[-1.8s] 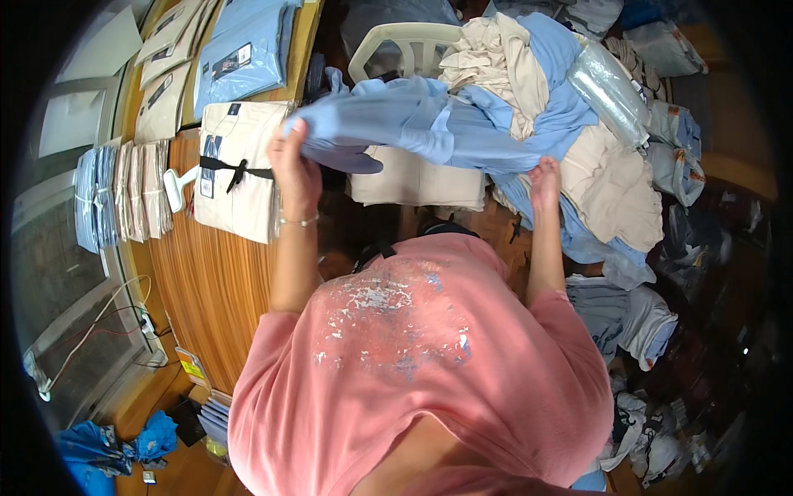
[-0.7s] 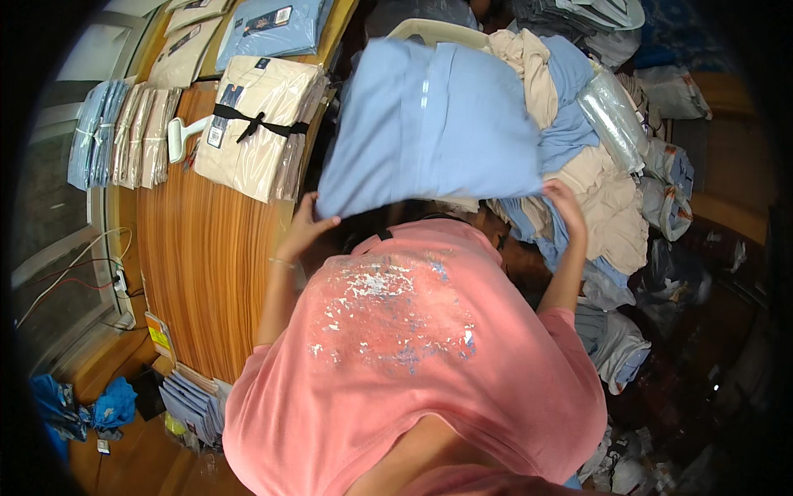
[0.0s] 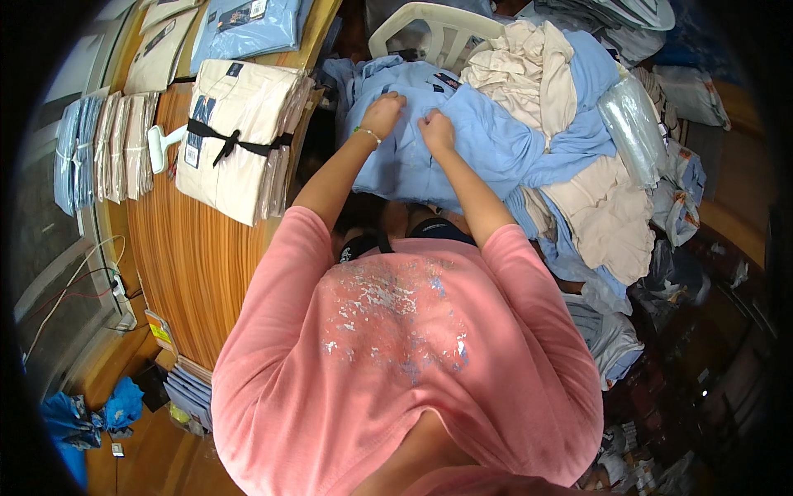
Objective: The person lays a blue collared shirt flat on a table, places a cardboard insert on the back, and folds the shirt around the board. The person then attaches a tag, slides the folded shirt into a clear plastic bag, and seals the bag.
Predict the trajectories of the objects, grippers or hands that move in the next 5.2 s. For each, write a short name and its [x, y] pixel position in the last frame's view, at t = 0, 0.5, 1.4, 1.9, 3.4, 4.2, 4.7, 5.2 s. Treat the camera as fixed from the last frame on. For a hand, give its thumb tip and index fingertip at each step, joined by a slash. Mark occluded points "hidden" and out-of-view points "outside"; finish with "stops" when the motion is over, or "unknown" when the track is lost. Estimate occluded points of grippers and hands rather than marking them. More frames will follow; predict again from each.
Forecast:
light blue collared shirt: [421, 139] [419, 144] [417, 147] [406, 149] [425, 134] [416, 140] [475, 145] [637, 38]
left hand: [398, 114]/[404, 104] [408, 111]/[416, 103] [357, 118]/[353, 109] [342, 146]/[341, 137] [378, 174]/[376, 166] [419, 230]/[419, 222] [384, 147]/[384, 114] outside
right hand: [418, 119]/[430, 118] [414, 117]/[417, 114] [380, 125]/[385, 108] [407, 138]/[411, 126] [431, 172]/[435, 166] [418, 127]/[406, 111] [561, 156]/[549, 131] unknown

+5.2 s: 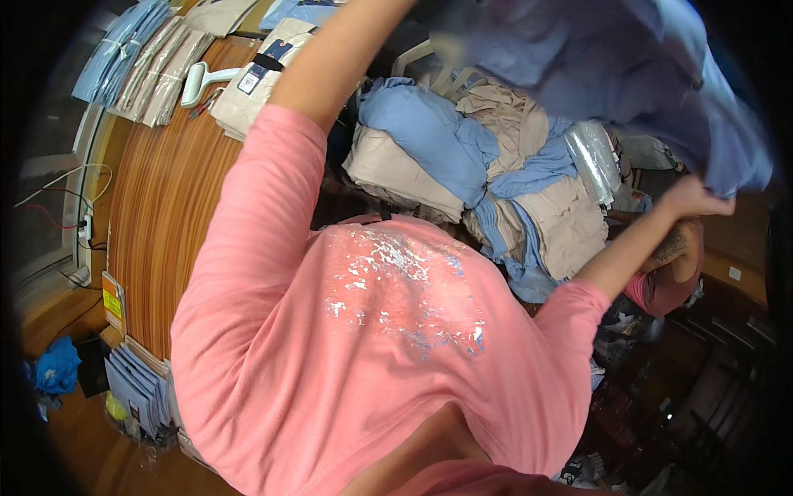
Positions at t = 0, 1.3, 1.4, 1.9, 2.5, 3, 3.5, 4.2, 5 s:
light blue collared shirt: [607, 68] [410, 89] [386, 87] [273, 155] [195, 297] [89, 235] [129, 303] [166, 260] [187, 268]
left hand: outside [180, 107]/[168, 98] [152, 145]/[135, 125] [120, 291]/[121, 279] [130, 380]/[126, 376] unknown
right hand: [700, 157]/[719, 181] [582, 14]/[580, 3] outside outside [248, 43]/[234, 47] unknown

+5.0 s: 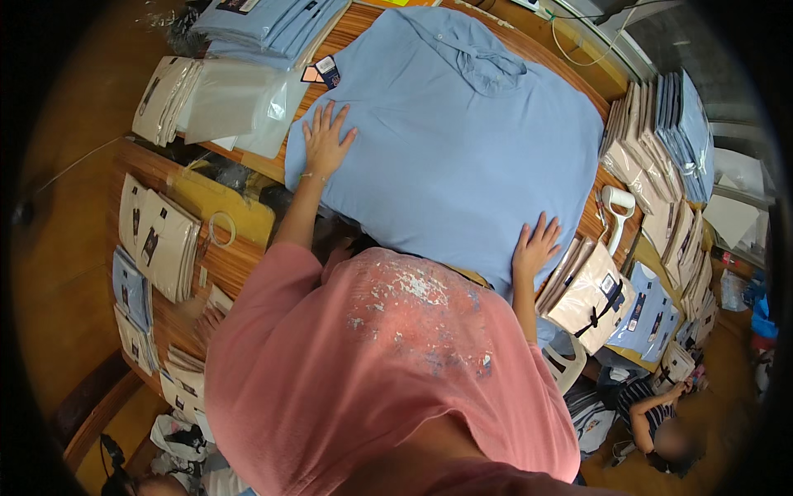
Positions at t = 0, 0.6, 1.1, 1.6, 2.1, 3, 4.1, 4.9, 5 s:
light blue collared shirt: [446, 149] [447, 138] [447, 147] [447, 148] [462, 143] [456, 143] [438, 141] stops
thin bunch of clear plastic bags: [238, 102] [238, 102] [238, 102] [238, 102] [238, 102] [238, 102] [232, 97] [205, 95] [203, 98]
left hand: [353, 128]/[346, 111] [360, 18]/[355, 18] [360, 62]/[362, 49] [325, 83]/[324, 70] [386, 29]/[373, 25] [348, 97]/[350, 76] [238, 121]/[217, 119] [184, 114]/[176, 108] [175, 119]/[167, 110]
right hand: [525, 226]/[543, 214] [528, 200]/[541, 186] [563, 148]/[581, 140] unknown

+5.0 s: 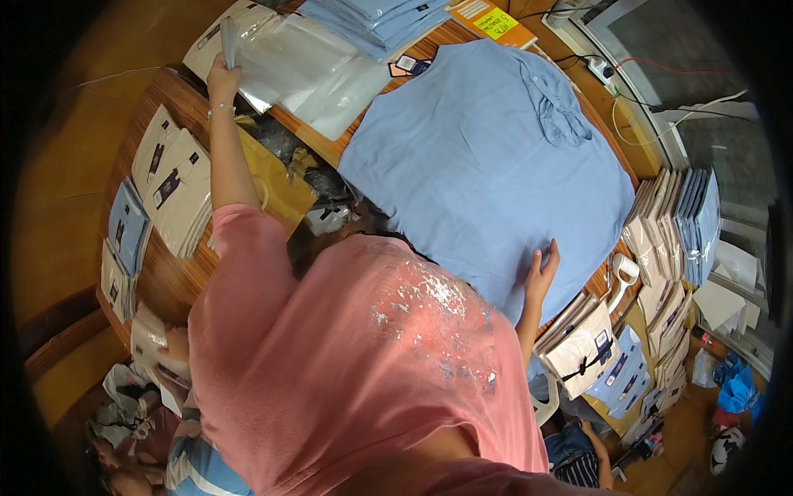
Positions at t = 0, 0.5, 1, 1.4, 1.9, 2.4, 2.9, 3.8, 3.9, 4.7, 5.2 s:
thin bunch of clear plastic bags: [270, 56] [316, 72] [482, 188] [487, 201] [496, 216] [533, 265] [563, 352] [552, 383] [543, 412] [439, 474] [462, 487]
left hand: [235, 67]/[230, 55] [283, 78]/[279, 53] [447, 157]/[457, 149] [481, 179]/[493, 188] [481, 183]/[498, 182] [517, 216]/[527, 241] [545, 333]/[551, 326] [546, 385]/[558, 368] [544, 383]/[556, 366] [509, 389]/[512, 383] [492, 412]/[493, 410]
right hand: [538, 251]/[553, 241] [525, 215]/[539, 194] [520, 202]/[516, 189] [520, 214]/[506, 196] [504, 228]/[507, 205] [535, 276]/[553, 260] [549, 368]/[575, 382] [533, 386]/[544, 381] [528, 409]/[532, 406] [433, 468]/[429, 472] [459, 483]/[459, 484]

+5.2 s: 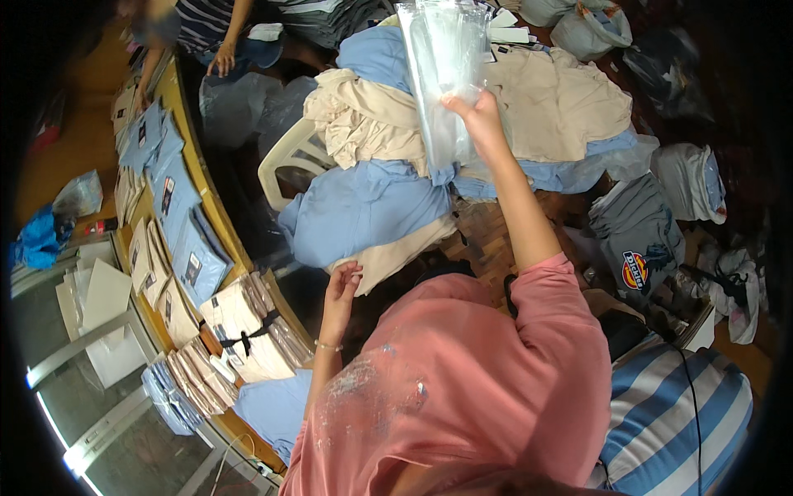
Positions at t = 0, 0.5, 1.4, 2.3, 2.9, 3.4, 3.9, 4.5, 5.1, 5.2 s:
thin bunch of clear plastic bags: [440, 93] [339, 236] [401, 240] [372, 226] [377, 225] [370, 239] hidden hidden hidden hidden
thick pack of clear plastic bags: [465, 50] [305, 241] [321, 236] [317, 239] [314, 245] [319, 249] [315, 247] [338, 240] [427, 52] [449, 50]
left hand: [358, 278]/[357, 265] [344, 276]/[319, 251] [342, 222]/[344, 224] [329, 228]/[330, 230] [333, 244]/[329, 243] [338, 245]/[336, 245] [330, 243]/[329, 243] [356, 255]/[337, 253] [407, 254]/[386, 214] [395, 274]/[385, 245]
right hand: [445, 100]/[445, 88] [348, 246]/[341, 235] [412, 244]/[407, 233] [392, 219]/[372, 221] [367, 221]/[362, 220] [373, 236]/[376, 222] [353, 216]/[351, 211] [359, 226]/[365, 220] [474, 72]/[475, 67] [475, 65]/[476, 65]

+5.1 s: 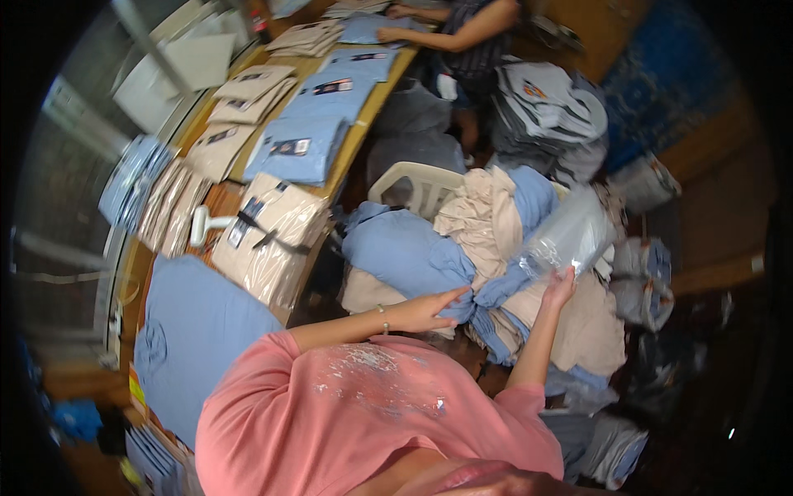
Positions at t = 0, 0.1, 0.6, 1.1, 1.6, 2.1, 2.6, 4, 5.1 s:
thick pack of clear plastic bags: [567, 233] [570, 241] [540, 255] [540, 255] [540, 255] [540, 255] [540, 255] hidden hidden
tan cardboard insert: hidden hidden hidden hidden hidden hidden hidden [196, 365] [192, 404]
left hand: [455, 323]/[466, 289] [424, 326]/[432, 303] [288, 346]/[301, 337] [203, 438]/[202, 434] [218, 483]/outside [230, 490]/outside outside [168, 425]/[153, 425] [191, 433]/[179, 430]
right hand: [571, 268]/[573, 265] [570, 263]/[569, 263] [445, 175]/[466, 155] [256, 371]/[238, 354] [226, 400]/[216, 392] [229, 396]/[221, 388] [242, 389]/[233, 380] [216, 352]/[215, 347] [204, 381]/[199, 368]

